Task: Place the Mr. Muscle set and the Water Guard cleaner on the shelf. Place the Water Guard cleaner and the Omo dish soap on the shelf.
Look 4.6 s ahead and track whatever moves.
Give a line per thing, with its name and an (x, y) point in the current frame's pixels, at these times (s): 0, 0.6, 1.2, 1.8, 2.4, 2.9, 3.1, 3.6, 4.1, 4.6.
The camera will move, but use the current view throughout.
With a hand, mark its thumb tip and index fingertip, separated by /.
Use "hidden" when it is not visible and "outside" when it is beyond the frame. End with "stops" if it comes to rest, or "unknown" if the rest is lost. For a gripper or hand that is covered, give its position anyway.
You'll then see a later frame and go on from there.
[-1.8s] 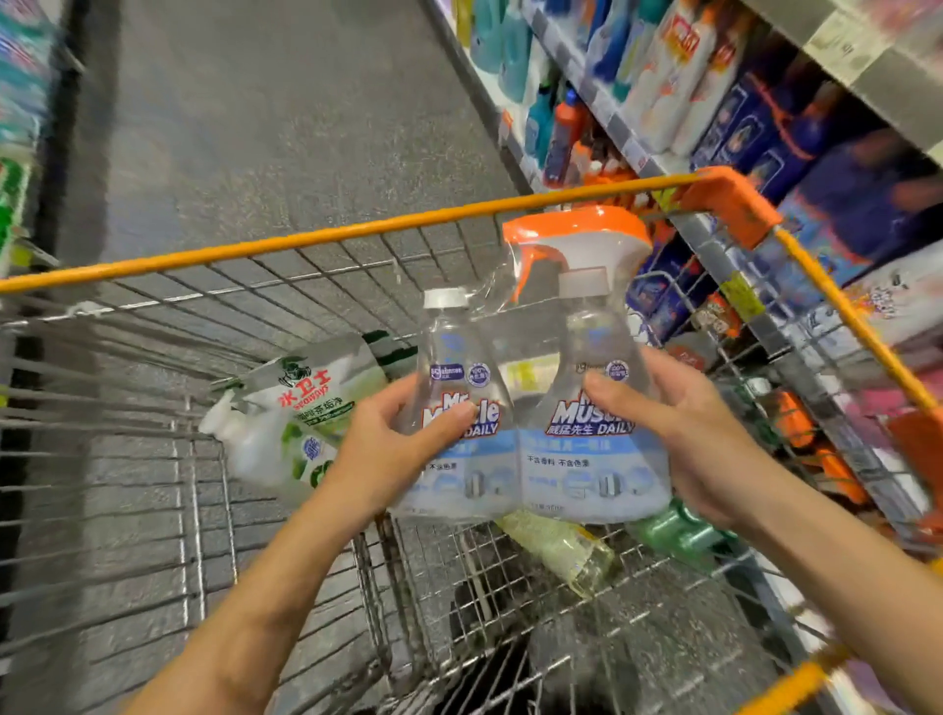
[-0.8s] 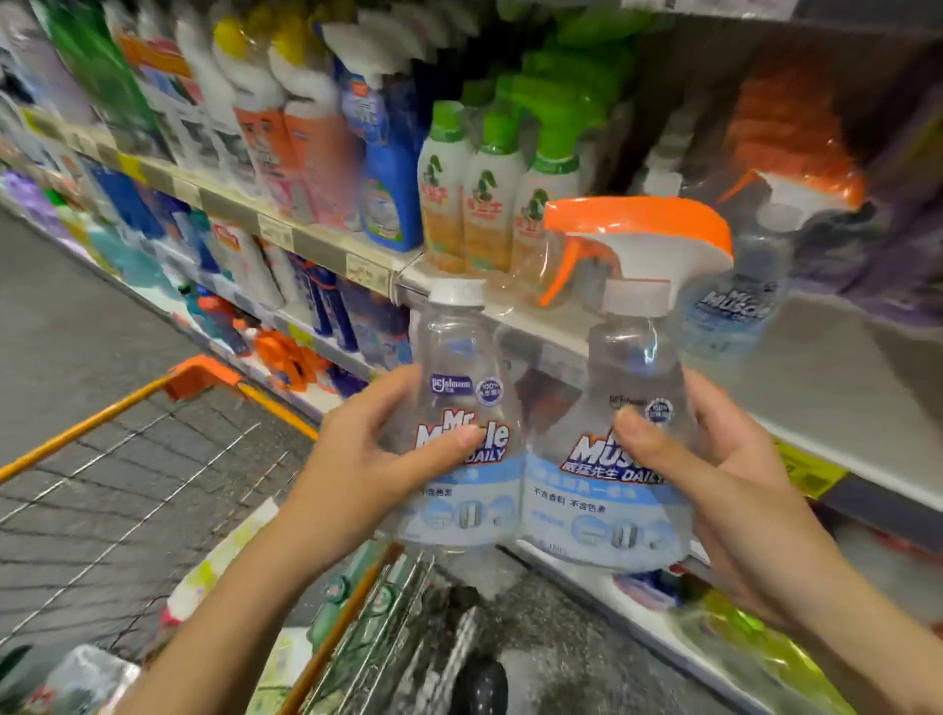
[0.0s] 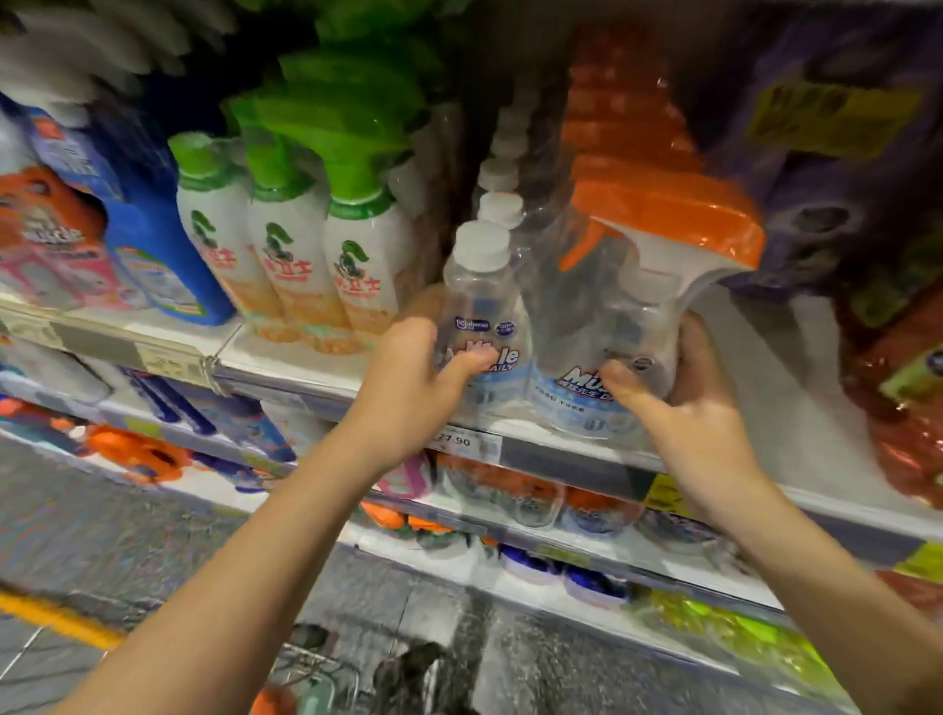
Mr. Muscle twin pack with orange sprayer: (560, 336) (562, 345) (562, 309) (514, 316) stops
left hand: (501, 345)/(457, 338) (499, 374)/(460, 299) (472, 409)/(441, 333) outside outside outside outside outside unknown
right hand: (591, 364)/(626, 312) (562, 413)/(624, 322) (567, 422)/(637, 367) outside outside outside outside outside unknown

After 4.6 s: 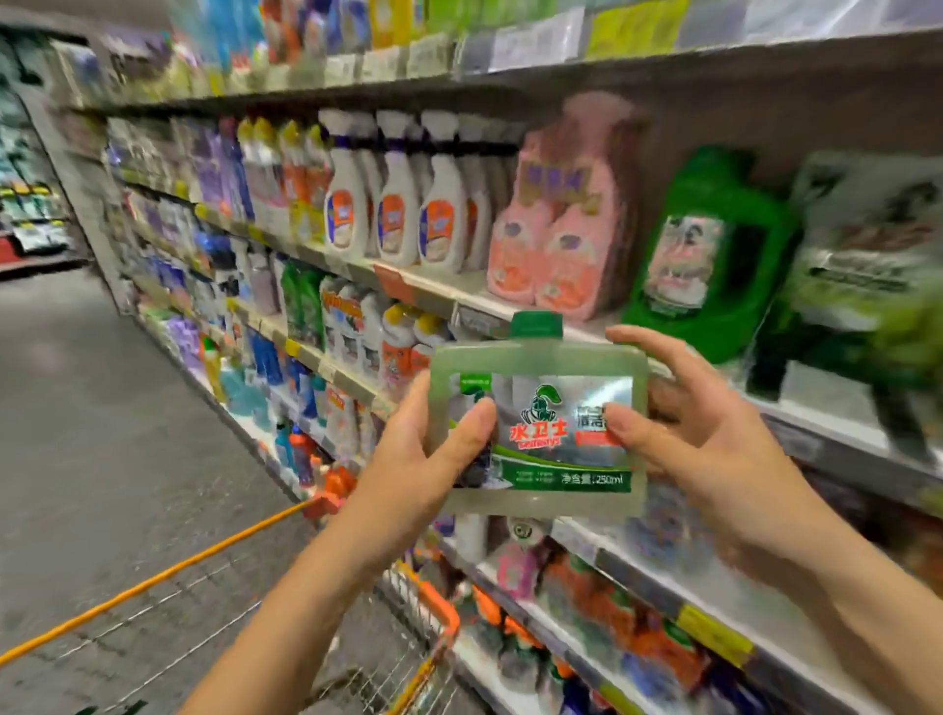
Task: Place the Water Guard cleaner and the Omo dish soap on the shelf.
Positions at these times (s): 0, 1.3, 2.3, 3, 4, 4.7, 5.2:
flat green Water Guard cleaner bottle: (536, 425) outside outside outside hidden hidden hidden
left hand: (495, 408)/(492, 381) outside outside outside (817, 234)/(796, 246) (316, 616)/(317, 610) outside/(316, 707)

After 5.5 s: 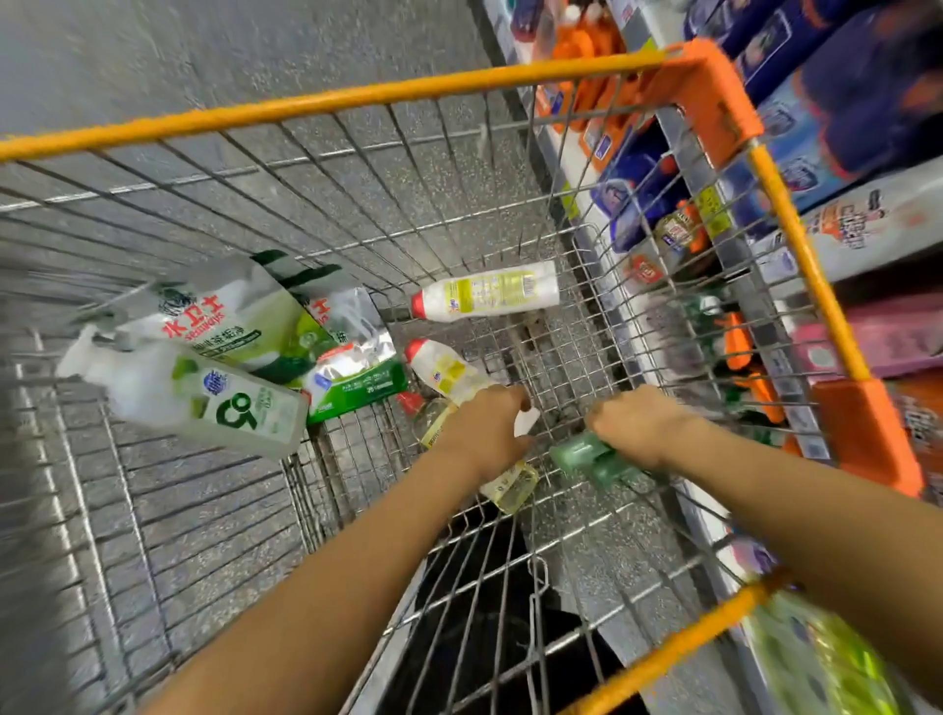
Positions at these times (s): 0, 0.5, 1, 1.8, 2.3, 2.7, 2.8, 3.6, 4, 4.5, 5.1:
flat green Water Guard cleaner bottle: (584, 448) (599, 392) hidden hidden hidden hidden hidden hidden hidden hidden hidden
left hand: (533, 435)/(524, 400) (599, 415)/(590, 385) unknown
right hand: (609, 453)/(607, 432) (626, 411)/(617, 345) unknown

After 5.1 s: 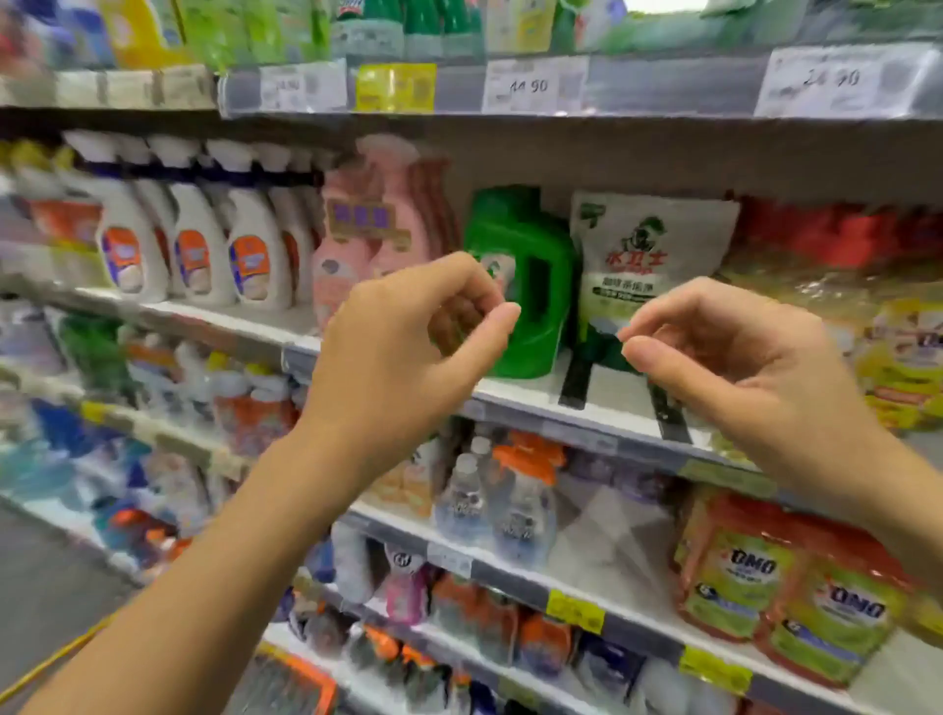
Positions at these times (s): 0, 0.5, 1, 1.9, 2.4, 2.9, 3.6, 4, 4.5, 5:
left hand: (514, 304)/(495, 325) (88, 714)/(73, 693) outside outside outside (75, 684)/(103, 651) (765, 53)/(699, 6) outside outside outside
right hand: (634, 345)/(625, 346) outside outside outside outside (224, 615)/(210, 547) outside outside outside outside

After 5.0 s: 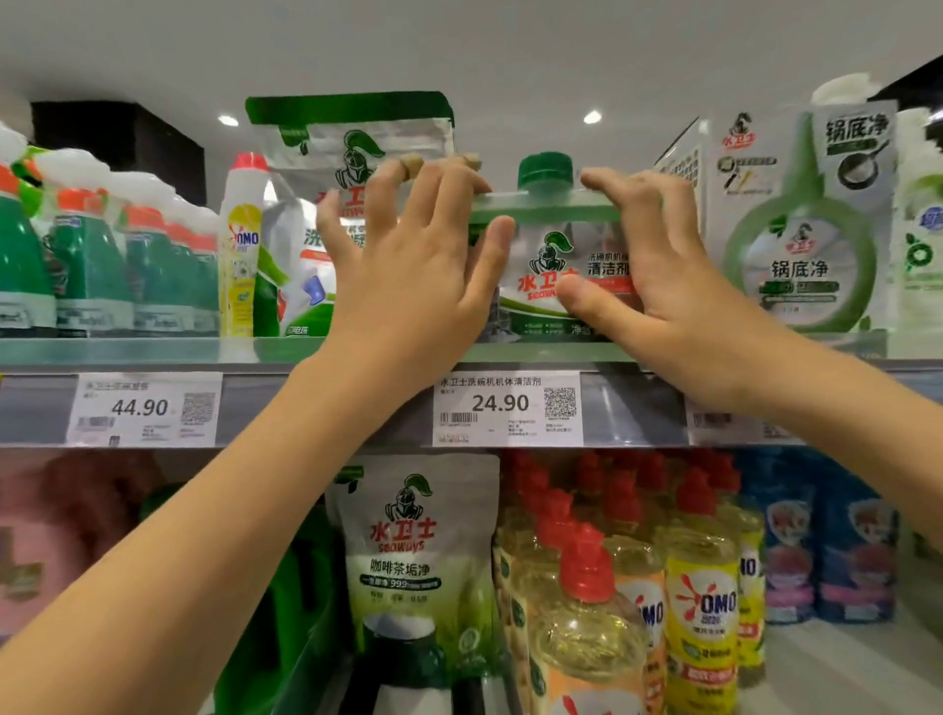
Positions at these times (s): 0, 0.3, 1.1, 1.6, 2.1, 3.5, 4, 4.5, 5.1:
flat green Water Guard cleaner bottle: (548, 273) (547, 274) (562, 290) stops
left hand: (502, 217)/(486, 200) (500, 221)/(483, 195) (272, 601)/(270, 520) unknown
right hand: (557, 282)/(570, 179) (560, 281)/(572, 184) outside/(524, 634) unknown

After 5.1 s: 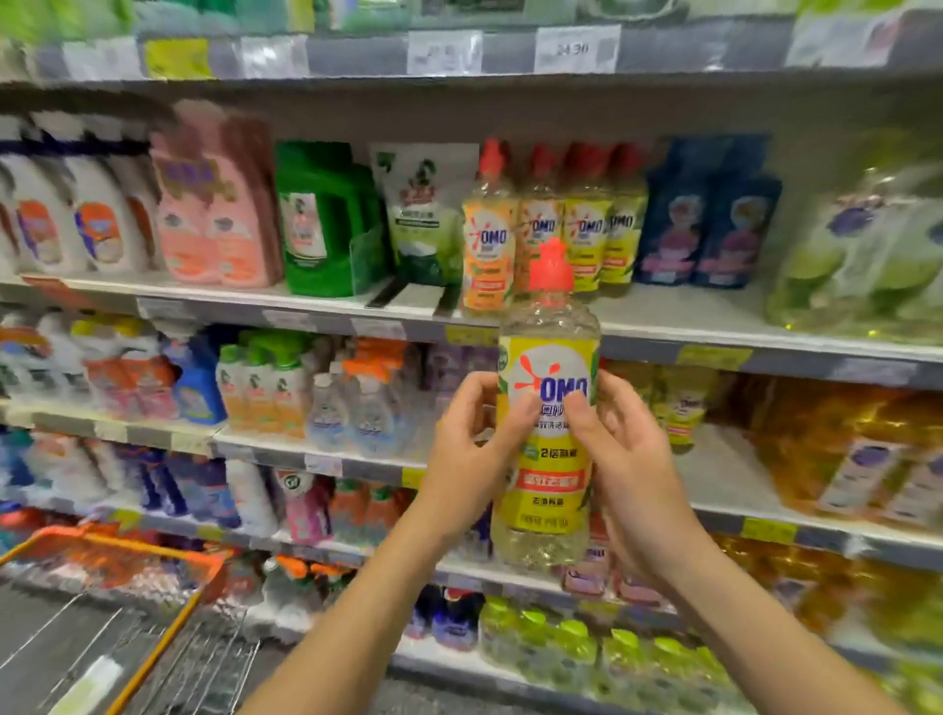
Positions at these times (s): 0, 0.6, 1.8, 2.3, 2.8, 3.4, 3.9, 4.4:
yellow OMO dish soap bottle with red cap: (545, 431) (653, 254) (636, 248) (638, 244) (647, 262) (657, 254) (652, 273) (652, 273)
yellow OMO dish soap bottle with red cap: (585, 233) (585, 233) (585, 233) (594, 224) (592, 242) (590, 261) stops
left hand: (537, 401)/(530, 395) (654, 237)/(647, 227) (618, 301)/(608, 293) (611, 209)/(578, 174) (617, 215)/(574, 180) (628, 232)/(575, 229) (607, 280)/(580, 244) (611, 276)/(577, 242)
right hand: (568, 400)/(562, 366) (671, 229)/(671, 215) (636, 248)/(648, 221) (637, 248)/(650, 219) (651, 267)/(664, 230) (664, 247)/(667, 227) (673, 227)/(679, 206) (650, 240)/(651, 251)

